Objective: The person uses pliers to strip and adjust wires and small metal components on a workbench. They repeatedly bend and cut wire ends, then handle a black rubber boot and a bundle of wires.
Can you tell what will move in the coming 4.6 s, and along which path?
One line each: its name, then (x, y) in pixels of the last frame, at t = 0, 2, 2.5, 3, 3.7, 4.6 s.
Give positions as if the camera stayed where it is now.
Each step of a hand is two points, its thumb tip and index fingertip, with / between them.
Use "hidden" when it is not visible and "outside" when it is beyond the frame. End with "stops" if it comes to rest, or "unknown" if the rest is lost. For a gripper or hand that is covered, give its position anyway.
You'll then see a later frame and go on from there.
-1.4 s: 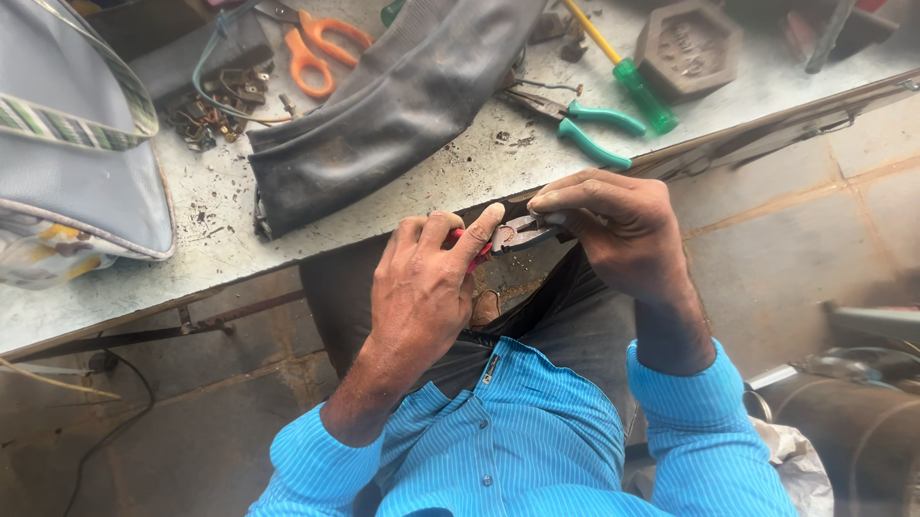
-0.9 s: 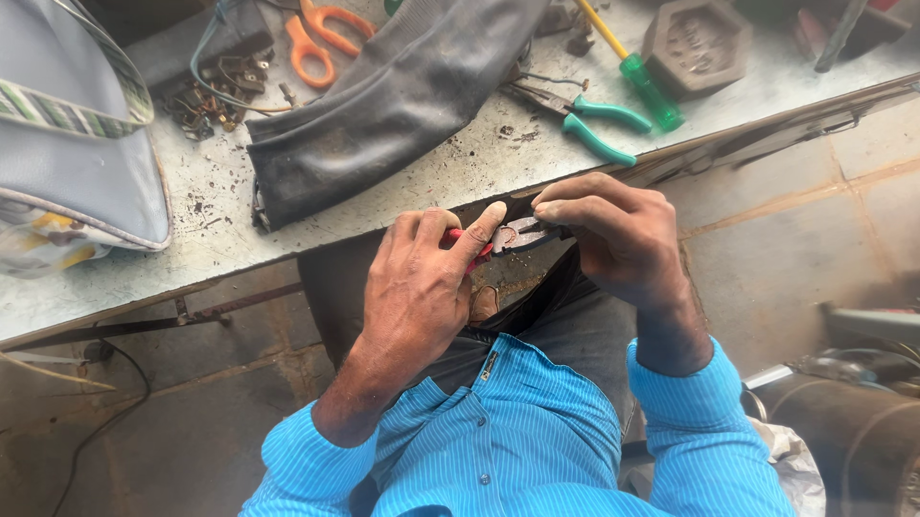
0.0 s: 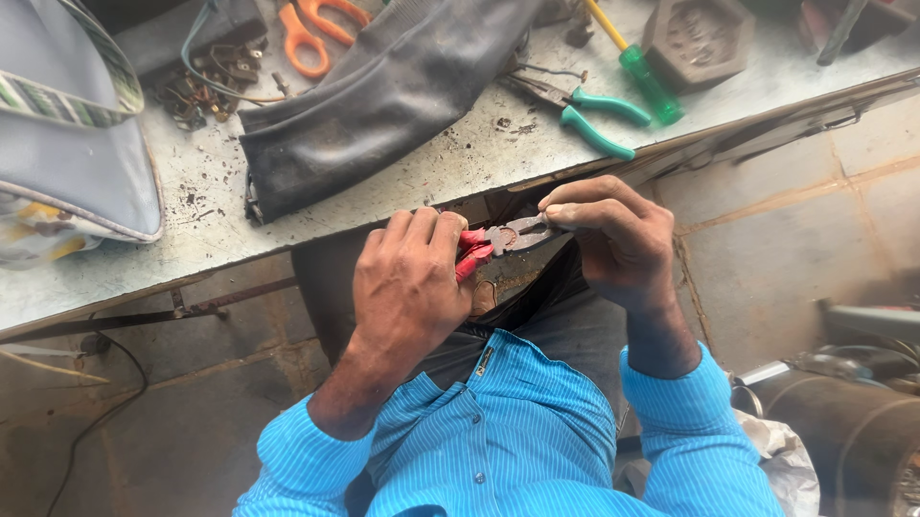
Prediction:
red-handled combination pliers: (483, 243) (468, 164) (461, 164) (445, 194) (460, 204) (462, 205)
teal-handled needle-nose pliers: (572, 108) hidden hidden (588, 202) (563, 187) (566, 117)
small metal pin with collar: (545, 220) hidden hidden hidden (503, 156) (515, 155)
left hand: (478, 261)/(455, 227) (467, 170)/(440, 146) (472, 186)/(436, 156) (444, 208)/(421, 188) (469, 222)/(439, 192) (470, 224)/(439, 191)

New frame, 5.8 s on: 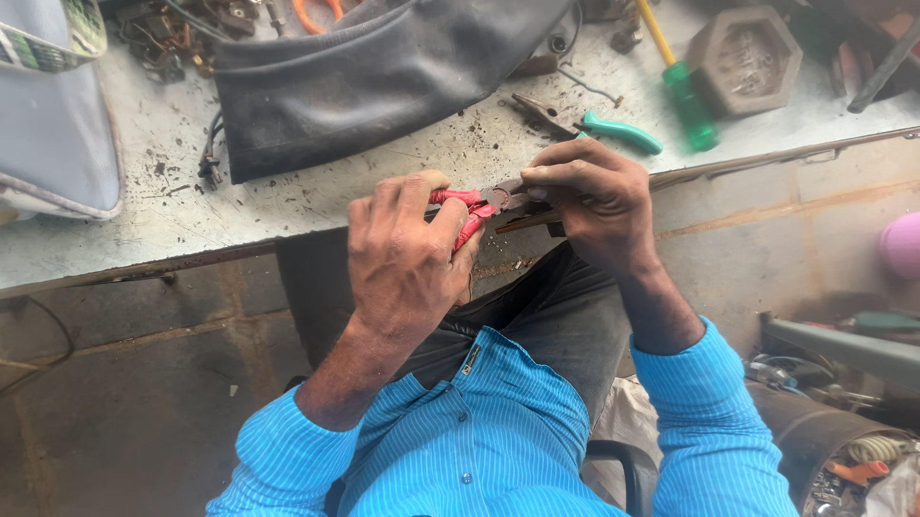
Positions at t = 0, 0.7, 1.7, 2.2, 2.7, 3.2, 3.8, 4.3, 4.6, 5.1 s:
red-handled combination pliers: (477, 207) (480, 206) (466, 194) (464, 188) (476, 190) (490, 187) stops
teal-handled needle-nose pliers: (586, 131) (586, 131) (586, 131) (578, 135) (596, 183) (570, 192) (637, 179) (597, 199) (580, 196) (639, 169)
small metal pin with collar: (526, 185) (531, 184) (529, 178) (525, 164) (532, 161) (535, 159) (538, 157) (540, 170) stops
left hand: (478, 234)/(455, 208) (482, 237)/(462, 208) (489, 207)/(424, 183) (468, 203)/(424, 174) (483, 206)/(436, 187) (492, 202)/(441, 186) (484, 207)/(438, 184) (479, 204)/(441, 175) (480, 185)/(444, 171) (476, 171)/(436, 171)
right hand: (537, 185)/(526, 176) (548, 182)/(536, 178) (548, 176)/(546, 165) (568, 154)/(586, 104) (593, 217)/(611, 151) (600, 195)/(601, 159) (621, 192)/(613, 150) (599, 219)/(614, 164) (600, 216)/(601, 181) (603, 188)/(607, 135)

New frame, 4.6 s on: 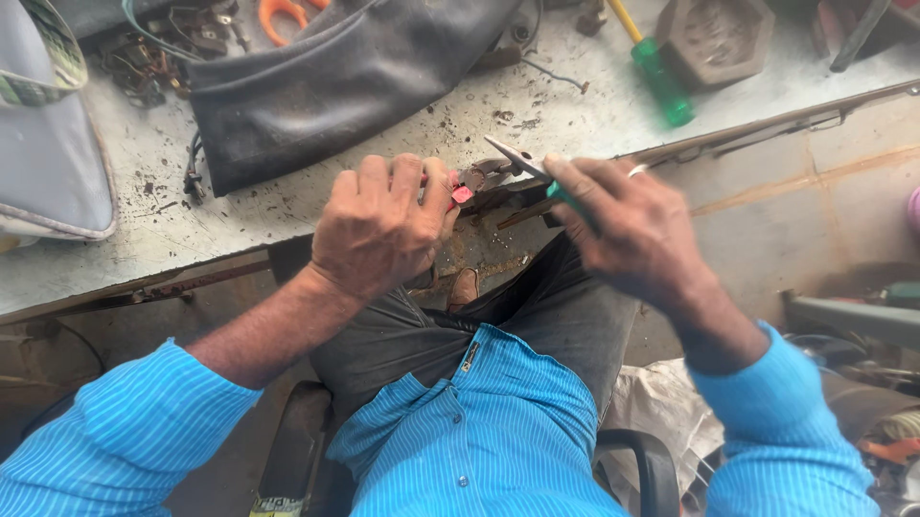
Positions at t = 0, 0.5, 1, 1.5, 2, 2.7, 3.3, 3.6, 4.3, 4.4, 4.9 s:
red-handled combination pliers: (460, 191) (460, 186) (459, 185) (440, 206) (425, 240) (432, 236) (438, 242) (431, 236) (423, 233) stops
teal-handled needle-nose pliers: (552, 184) (595, 151) (536, 181) (558, 212) (538, 218) (582, 223) (554, 241) (511, 228) (486, 219) (511, 232) (576, 233)
small metal pin with collar: (515, 168) (514, 165) (502, 167) (492, 168) (464, 190) (470, 186) (477, 192) (466, 183) stops
left hand: (452, 181)/(416, 169) (448, 167)/(409, 170) (450, 166)/(414, 164) (451, 222)/(411, 197) (438, 250)/(406, 240) (445, 248)/(412, 240) (451, 249)/(418, 240) (446, 241)/(414, 237) stops
right hand: (577, 202)/(573, 167) (565, 173)/(562, 119) (561, 200)/(563, 152) (544, 253)/(578, 187) (512, 257)/(533, 201) (532, 243)/(554, 200) (535, 269)/(549, 219) (528, 264)/(537, 211) (509, 259)/(532, 194) (500, 266)/(514, 196) (514, 259)/(532, 194)

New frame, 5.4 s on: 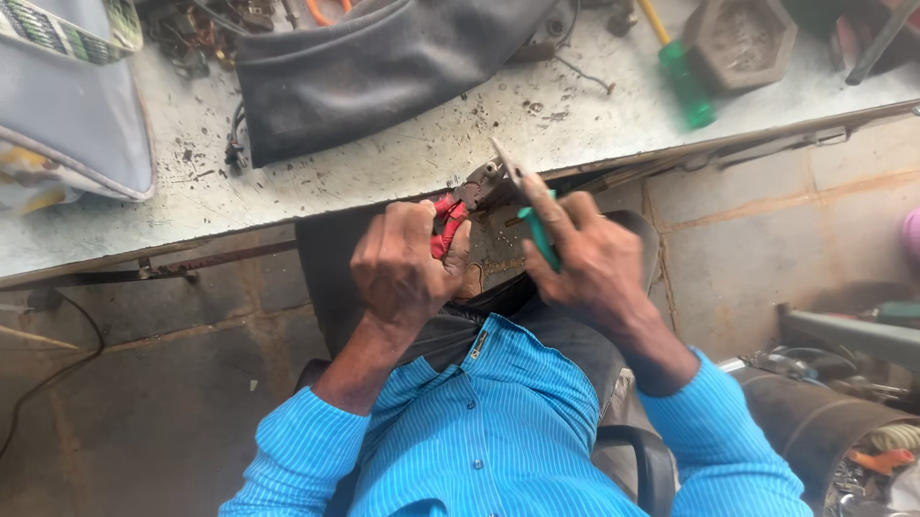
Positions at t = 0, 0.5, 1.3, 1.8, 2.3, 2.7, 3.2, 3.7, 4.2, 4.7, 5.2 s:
red-handled combination pliers: (453, 210) (452, 207) (457, 194) (455, 191) (449, 191) (442, 192) (443, 191) (443, 186) (453, 190) (461, 192) (449, 183)
teal-handled needle-nose pliers: (533, 205) (566, 196) (557, 187) (576, 167) (546, 176) (612, 91) (612, 80) stops
small metal pin with collar: (492, 168) (488, 167) (496, 159) (494, 157) (493, 155) (486, 152) (488, 151) (494, 151) (496, 158) (500, 162) (507, 148)
left hand: (468, 221)/(429, 208) (465, 220)/(431, 213) (468, 208)/(427, 200) (464, 206)/(424, 191) (460, 201)/(417, 186) (455, 206)/(414, 194) (461, 209)/(422, 196) (461, 205)/(421, 190) (464, 206)/(427, 183) (469, 207)/(430, 185) (458, 198)/(426, 176)
right hand: (535, 243)/(544, 179) (548, 239)/(570, 175) (571, 186)/(570, 154) (586, 178)/(577, 141) (571, 180)/(574, 150) (601, 113)/(642, 66) (657, 64)/(684, 43) (657, 40)/(679, 32) (508, 158)/(498, 143) (507, 168)/(511, 154) (523, 163)/(511, 127)

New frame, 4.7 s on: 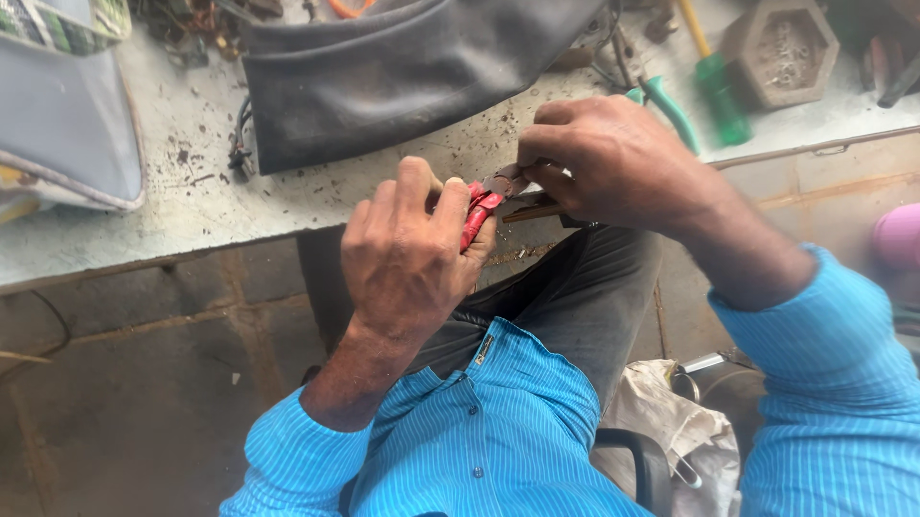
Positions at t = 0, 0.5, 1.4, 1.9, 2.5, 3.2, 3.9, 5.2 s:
red-handled combination pliers: (482, 201) (474, 195) (492, 224) (505, 231) (508, 232) (514, 235) (520, 225) (443, 150)
small metal pin with collar: (525, 171) (535, 158) (574, 186) (578, 199) (583, 194) (595, 197) (590, 183) (562, 171)
left hand: (489, 217)/(450, 194) (480, 209)/(447, 184) (492, 232)/(478, 206) (500, 243)/(489, 213) (502, 241)/(492, 210) (506, 243)/(497, 215) (506, 250)/(506, 214) (450, 162)/(424, 135)
right hand: (530, 177)/(536, 163) (547, 173)/(539, 135) (571, 208)/(590, 189) (578, 233)/(601, 204) (602, 241)/(604, 183) (609, 245)/(615, 193) (601, 226)/(602, 170) (564, 196)/(570, 157)

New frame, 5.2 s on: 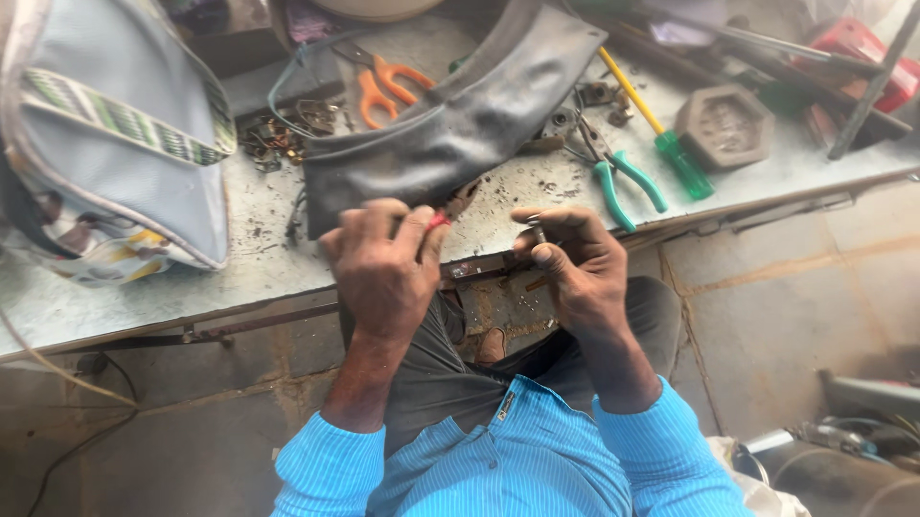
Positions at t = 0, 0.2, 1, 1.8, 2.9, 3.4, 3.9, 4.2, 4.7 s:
red-handled combination pliers: (436, 220) (417, 229) stops
small metal pin with collar: (538, 233) (528, 249) (515, 265) (517, 269) (515, 267) (507, 285) hidden hidden hidden
left hand: (450, 231)/(427, 212) (484, 251)/(469, 231) (514, 286)/(502, 257) (508, 279)/(505, 267) (505, 280)/(505, 273) (503, 284)/(499, 287) (476, 288)/(471, 295) (516, 280)/(500, 280) (515, 280)/(500, 255)
right hand: (541, 252)/(544, 221) (536, 269)/(536, 235) (523, 288)/(527, 256) (516, 287)/(527, 276) (514, 282)/(525, 276) (509, 288)/(511, 263) (591, 237)/(594, 229) (516, 300)/(507, 293) (572, 203)/(545, 190)

